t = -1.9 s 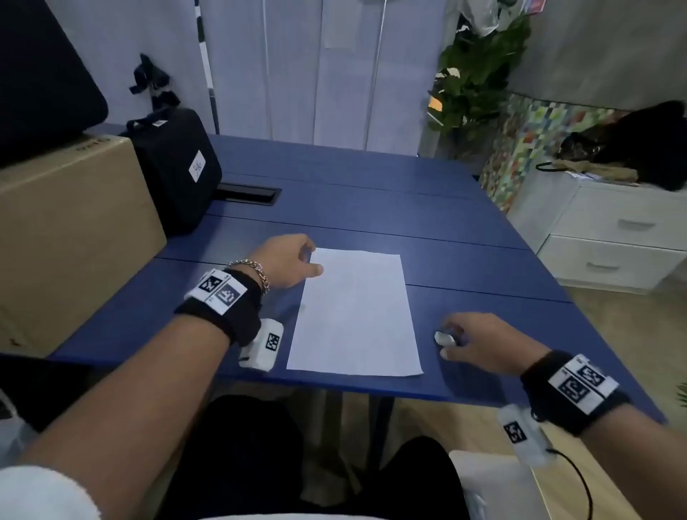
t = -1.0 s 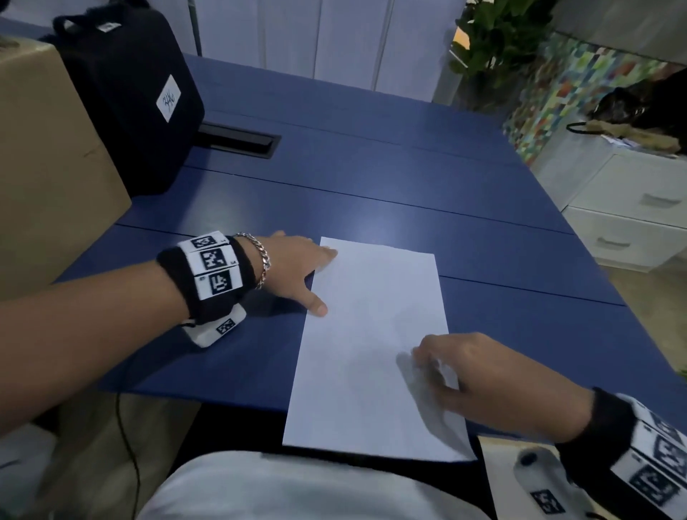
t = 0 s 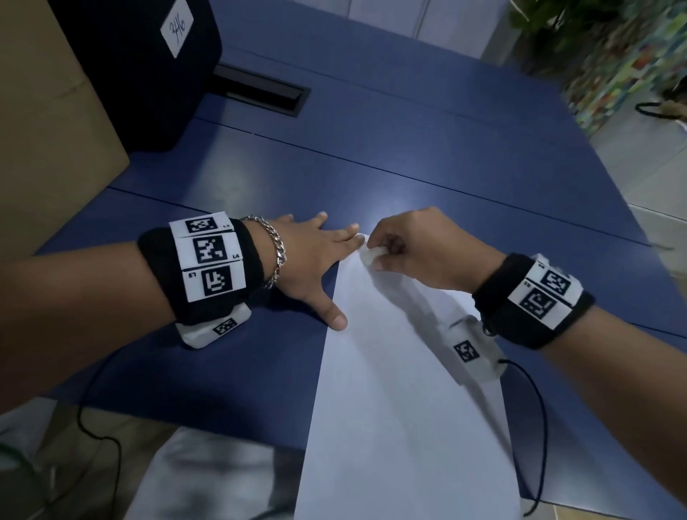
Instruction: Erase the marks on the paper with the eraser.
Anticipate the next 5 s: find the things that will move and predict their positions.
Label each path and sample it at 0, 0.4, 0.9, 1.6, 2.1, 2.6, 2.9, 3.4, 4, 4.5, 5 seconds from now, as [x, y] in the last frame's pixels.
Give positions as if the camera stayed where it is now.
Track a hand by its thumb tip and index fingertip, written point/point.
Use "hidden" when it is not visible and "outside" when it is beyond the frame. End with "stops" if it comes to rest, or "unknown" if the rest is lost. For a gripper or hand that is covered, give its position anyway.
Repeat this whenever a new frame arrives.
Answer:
small white eraser: [372, 255] [375, 250] [371, 275] [372, 276] [377, 254] [373, 279] [375, 283] [379, 270] [379, 264] [393, 278] [393, 270]
left hand: [344, 328]/[360, 234] [345, 328]/[360, 234] [345, 327]/[359, 233] [343, 328]/[358, 235] [343, 329]/[360, 235] [343, 329]/[359, 236] [343, 329]/[358, 236] [343, 329]/[360, 235] [344, 329]/[360, 235] [343, 331]/[360, 235] [359, 327]/[371, 232]
right hand: [376, 263]/[371, 247] [378, 255]/[373, 246] [377, 280]/[369, 268] [374, 282]/[370, 268] [380, 262]/[372, 250] [375, 289]/[367, 272] [375, 294]/[369, 276] [382, 281]/[373, 266] [382, 275]/[376, 262] [398, 287]/[388, 274] [395, 277]/[390, 265]

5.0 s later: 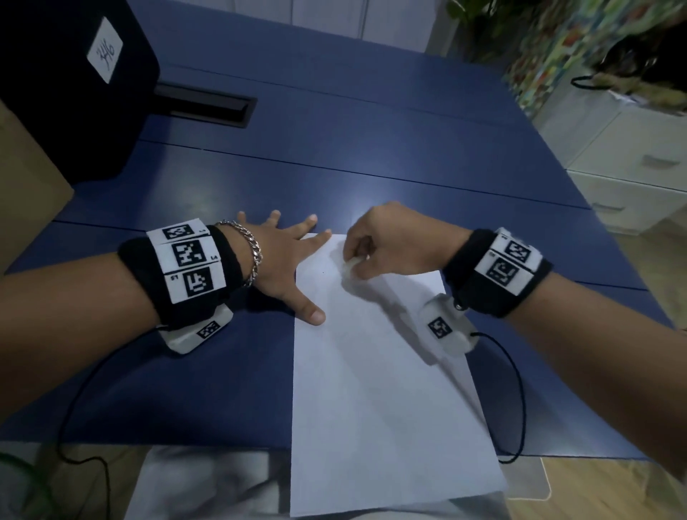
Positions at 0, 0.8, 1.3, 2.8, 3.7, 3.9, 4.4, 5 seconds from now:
small white eraser: [352, 265] [337, 249] [338, 267] [346, 258] [350, 241] [357, 246] [352, 271] [348, 261]
left hand: [325, 324]/[329, 231] [326, 325]/[327, 229] [325, 324]/[324, 228] [322, 327]/[325, 234] [320, 327]/[320, 232] [335, 320]/[330, 232] stops
right hand: [354, 271]/[349, 260] [342, 256]/[335, 246] [341, 273]/[335, 263] [348, 267]/[340, 257] [351, 250]/[345, 242] [361, 250]/[355, 241] [355, 278]/[354, 269] [352, 268]/[345, 257]

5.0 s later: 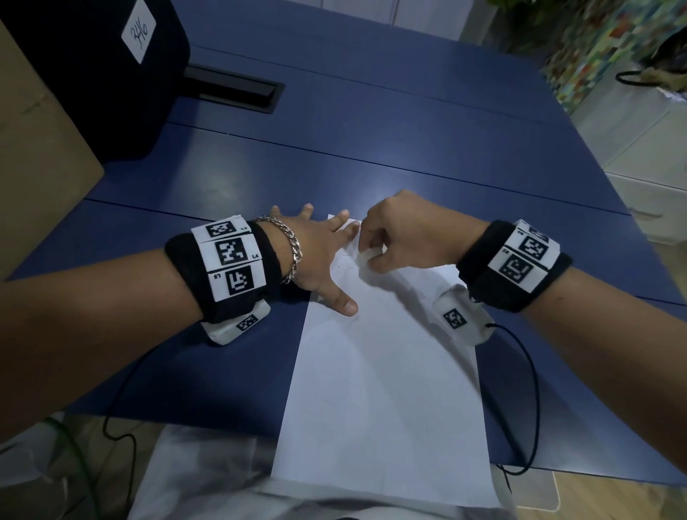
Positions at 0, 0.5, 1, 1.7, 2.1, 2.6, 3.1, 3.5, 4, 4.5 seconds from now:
small white eraser: [368, 255] [374, 236] [376, 243] [377, 246] [378, 259] [376, 239] [375, 253] [388, 264] [378, 276] [385, 254]
left hand: [357, 313]/[356, 223] [357, 312]/[356, 222] [359, 313]/[360, 224] [358, 315]/[361, 226] [357, 315]/[359, 226] [359, 313]/[352, 218] [359, 314]/[354, 220] [366, 315]/[340, 254] [366, 314]/[366, 221] [364, 316]/[367, 223]
right hand: [372, 263]/[366, 251] [376, 245]/[373, 234] [379, 251]/[373, 241] [380, 255]/[371, 244] [383, 268]/[373, 258] [377, 248]/[372, 237] [379, 260]/[373, 253] [395, 266]/[382, 259] [383, 276]/[377, 269] [387, 255]/[381, 248]

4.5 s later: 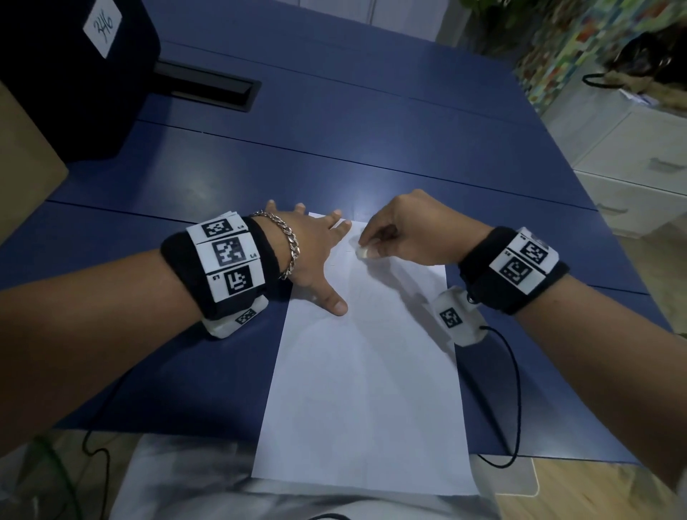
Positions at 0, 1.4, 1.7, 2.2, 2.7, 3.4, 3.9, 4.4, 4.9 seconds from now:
small white eraser: [365, 252] [366, 239] [367, 237] [367, 250] [366, 258] [365, 243] [362, 253] [371, 264] [383, 236]
right hand: [366, 253]/[360, 247] [369, 236]/[363, 236] [370, 234]/[363, 236] [375, 243]/[367, 248] [373, 252]/[366, 255] [372, 238]/[364, 243] [370, 244]/[361, 248] [379, 256]/[367, 260] [388, 238]/[381, 234]

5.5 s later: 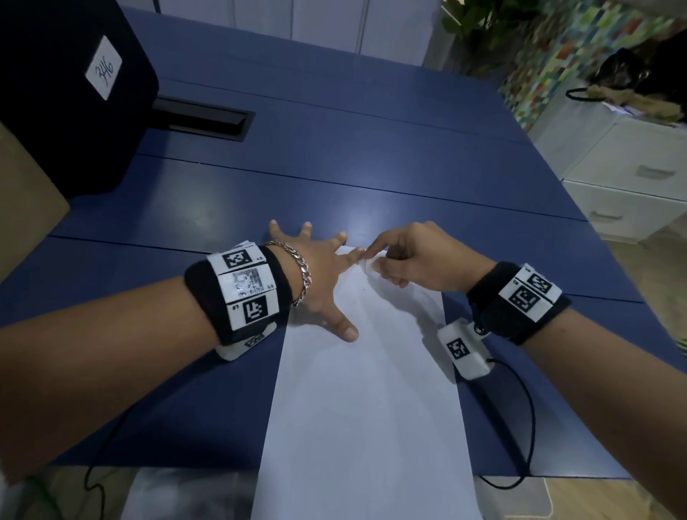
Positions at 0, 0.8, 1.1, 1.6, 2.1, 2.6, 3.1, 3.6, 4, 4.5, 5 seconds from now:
small white eraser: [374, 264] [373, 267] [374, 262] [375, 280] [367, 283] [374, 278] [383, 280] [381, 286] [380, 275] [380, 288] [389, 268]
left hand: [360, 340]/[366, 246] [363, 339]/[364, 246] [362, 339]/[365, 247] [362, 340]/[363, 247] [360, 341]/[364, 248] [361, 342]/[362, 248] [363, 342]/[363, 248] [375, 345]/[367, 247] stops
right hand: [380, 263]/[368, 262] [385, 265]/[372, 267] [386, 260]/[374, 264] [385, 274]/[375, 277] [379, 276]/[365, 278] [386, 274]/[374, 277] [394, 276]/[383, 279] [394, 279]/[380, 282] [389, 269]/[377, 270] [391, 281]/[377, 284] [394, 272]/[386, 268]

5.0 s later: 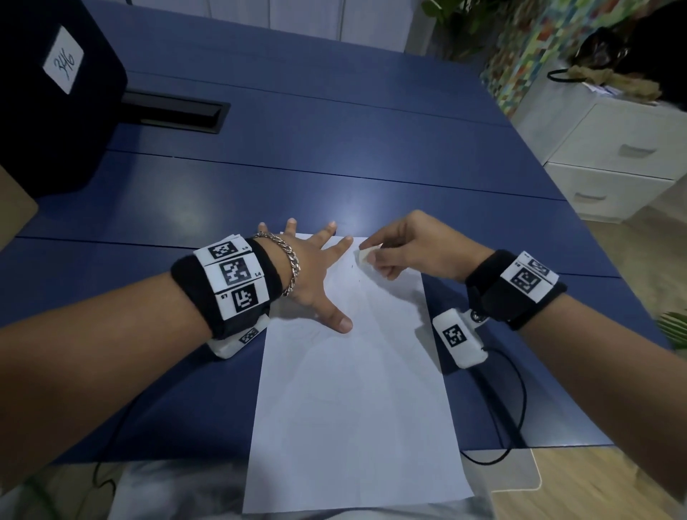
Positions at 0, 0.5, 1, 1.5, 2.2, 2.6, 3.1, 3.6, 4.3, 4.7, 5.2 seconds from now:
small white eraser: [367, 254] [367, 252] [367, 270] [361, 266] [374, 252] [373, 274] [376, 264] [386, 252] [383, 258] [388, 272] [380, 252]
left hand: [353, 332]/[350, 238] [353, 331]/[349, 237] [354, 332]/[349, 237] [354, 332]/[347, 237] [352, 333]/[351, 239] [352, 332]/[349, 236] [351, 333]/[355, 243] [368, 338]/[359, 243] [366, 340]/[360, 244] [367, 341]/[363, 246] [369, 338]/[357, 238]
right hand: [372, 257]/[365, 254] [372, 260]/[361, 252] [372, 274]/[358, 268] [367, 271]/[354, 265] [377, 257]/[366, 251] [383, 277]/[365, 273] [378, 268]/[368, 260] [386, 255]/[380, 247] [389, 265]/[376, 257] [393, 275]/[379, 269] [383, 257]/[374, 249]

